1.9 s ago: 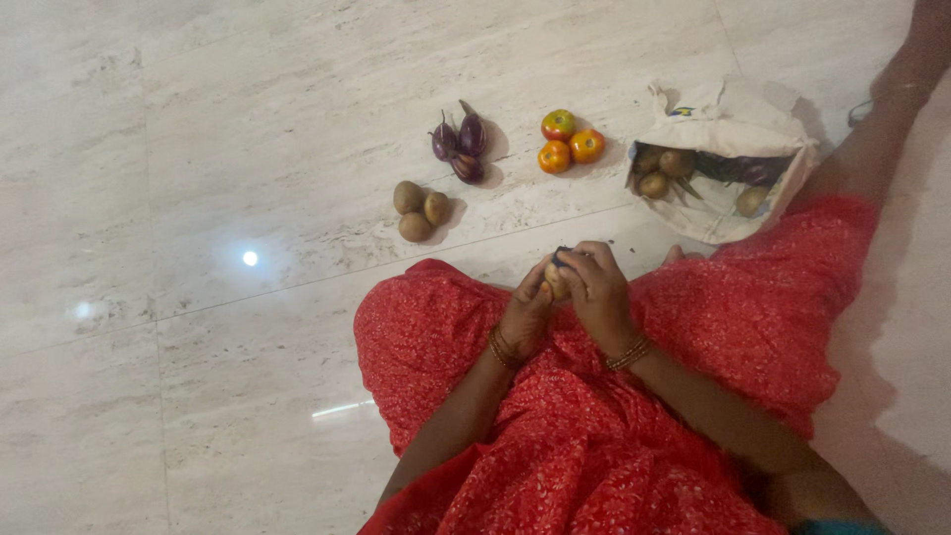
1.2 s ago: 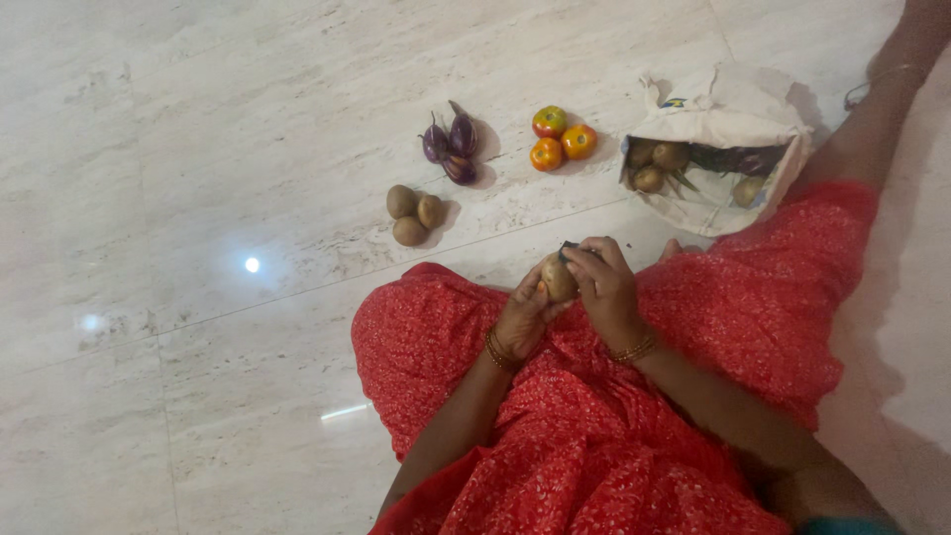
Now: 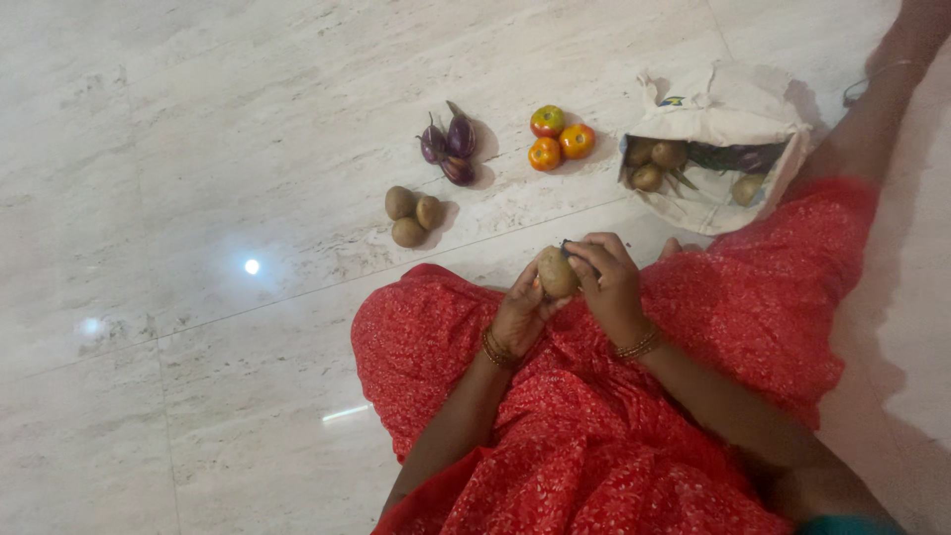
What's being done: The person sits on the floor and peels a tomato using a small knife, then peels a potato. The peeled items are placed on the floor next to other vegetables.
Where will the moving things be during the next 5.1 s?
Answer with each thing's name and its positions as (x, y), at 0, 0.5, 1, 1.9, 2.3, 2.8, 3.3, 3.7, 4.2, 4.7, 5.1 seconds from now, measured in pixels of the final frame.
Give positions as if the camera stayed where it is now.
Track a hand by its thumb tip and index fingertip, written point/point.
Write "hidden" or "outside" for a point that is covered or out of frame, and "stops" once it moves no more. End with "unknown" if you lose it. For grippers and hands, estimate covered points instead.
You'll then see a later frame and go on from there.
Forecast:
small blue scrubbing pad: (568, 248) (558, 254) (557, 275) (558, 258) (563, 273) (568, 275) (560, 260) (560, 265) (566, 255) (557, 258) (567, 270)
left hand: (536, 280)/(553, 253) (548, 283)/(558, 255) (546, 283)/(549, 248) (550, 283)/(554, 253) (551, 279)/(555, 253) (552, 277)/(552, 249) (568, 293)/(560, 248) (558, 280)/(555, 244) (567, 288)/(564, 248) (567, 288)/(566, 247) (559, 279)/(556, 245)
right hand: (573, 258)/(569, 243) (566, 267)/(559, 250) (556, 288)/(546, 269) (564, 268)/(561, 253) (556, 288)/(552, 274) (572, 271)/(569, 253) (561, 271)/(557, 260) (568, 276)/(565, 257) (576, 254)/(570, 242) (561, 272)/(558, 248) (568, 284)/(559, 264)

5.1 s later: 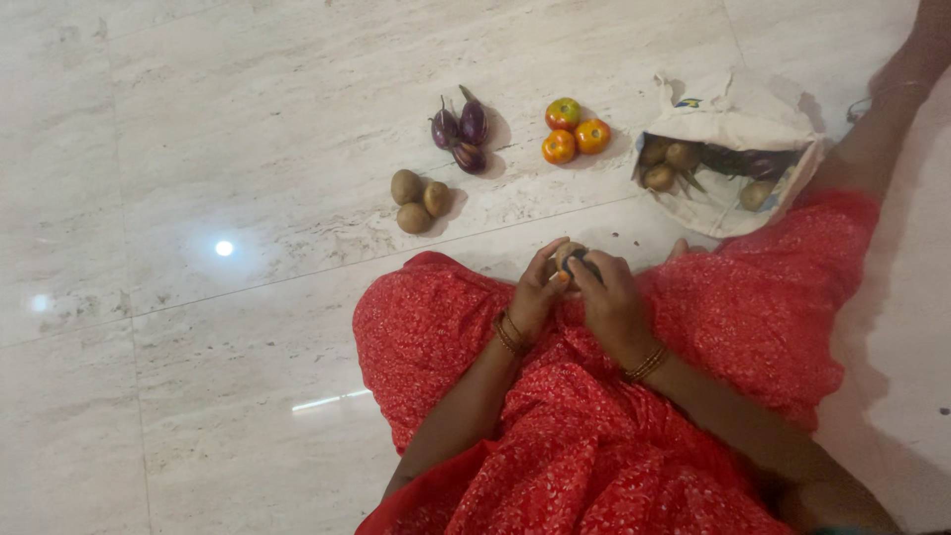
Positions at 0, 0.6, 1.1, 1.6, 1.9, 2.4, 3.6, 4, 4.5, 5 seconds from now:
right hand: (581, 277)/(573, 257) (592, 267)/(587, 249) (584, 250)/(577, 243) (571, 270)/(565, 250) (589, 252)/(577, 239) (586, 259)/(572, 239) (575, 282)/(559, 257) (574, 282)/(569, 251) (587, 259)/(575, 242) (575, 272)/(573, 244)

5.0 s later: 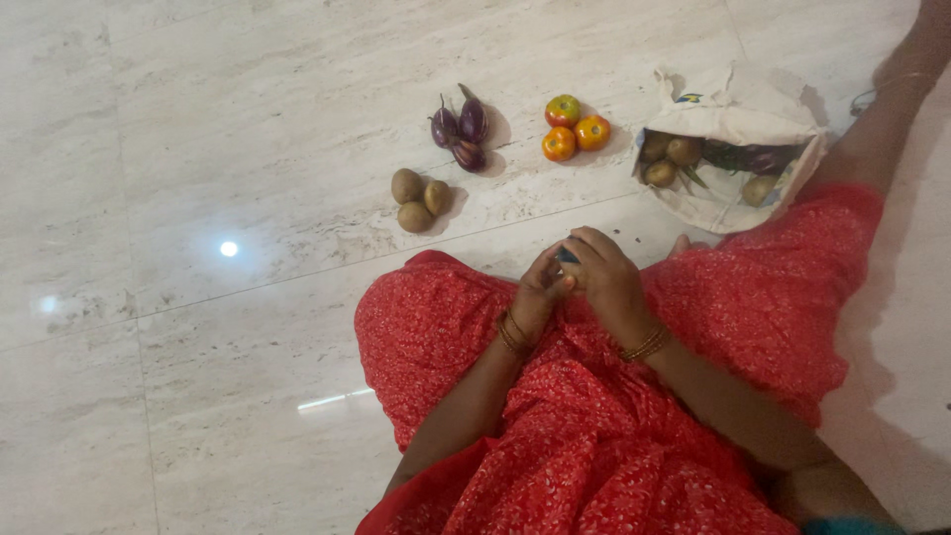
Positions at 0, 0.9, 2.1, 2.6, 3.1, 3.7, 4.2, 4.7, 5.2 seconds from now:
brown potato: (572, 270) (563, 253) (574, 261) (568, 270) (556, 258) (556, 256) (568, 263) (566, 266) (563, 257)
small blue scrubbing pad: (568, 254) (578, 257) (590, 257) (571, 261) (574, 260) (572, 267) (581, 255) (582, 251) (581, 270)
left hand: (573, 279)/(569, 242) (565, 269)/(558, 234) (568, 274)/(560, 239) (584, 286)/(574, 244) (564, 276)/(561, 246) (562, 276)/(549, 237) (568, 275)/(561, 238) (563, 275)/(559, 240) (554, 264)/(553, 237)
right hand: (574, 268)/(572, 240) (569, 271)/(579, 259) (599, 252)/(589, 244) (586, 260)/(568, 245) (572, 271)/(560, 256) (573, 279)/(558, 263) (593, 253)/(583, 237) (578, 264)/(569, 243) (581, 284)/(567, 261)

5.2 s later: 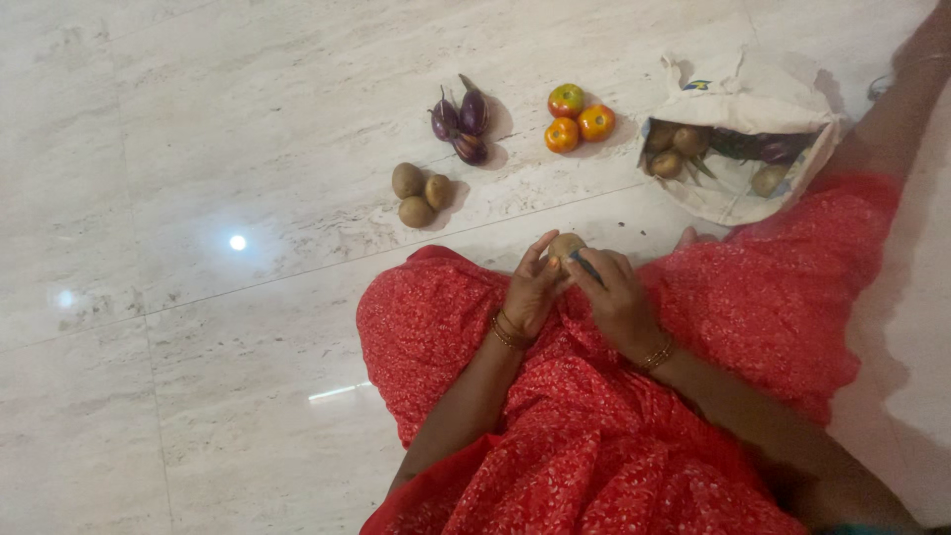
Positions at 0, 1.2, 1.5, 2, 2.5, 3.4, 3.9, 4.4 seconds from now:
brown potato: (566, 251) (573, 258) (569, 257) (566, 269) (562, 275) (477, 217) hidden hidden
small blue scrubbing pad: (584, 265) (586, 259) (588, 260) (576, 256) (620, 236) (687, 206) (754, 178) hidden
left hand: (557, 258)/(556, 231) (563, 263)/(561, 235) (577, 275)/(567, 229) (579, 278)/(578, 250) (577, 277)/(573, 249) (483, 233)/(470, 212) (431, 197)/(423, 208) (413, 203)/(410, 219)
right hand: (584, 278)/(571, 255) (598, 265)/(583, 246) (589, 269)/(570, 250) (582, 269)/(565, 249) (576, 272)/(564, 250) (689, 205)/(676, 187) (736, 168)/(745, 162) (765, 144)/(766, 144)

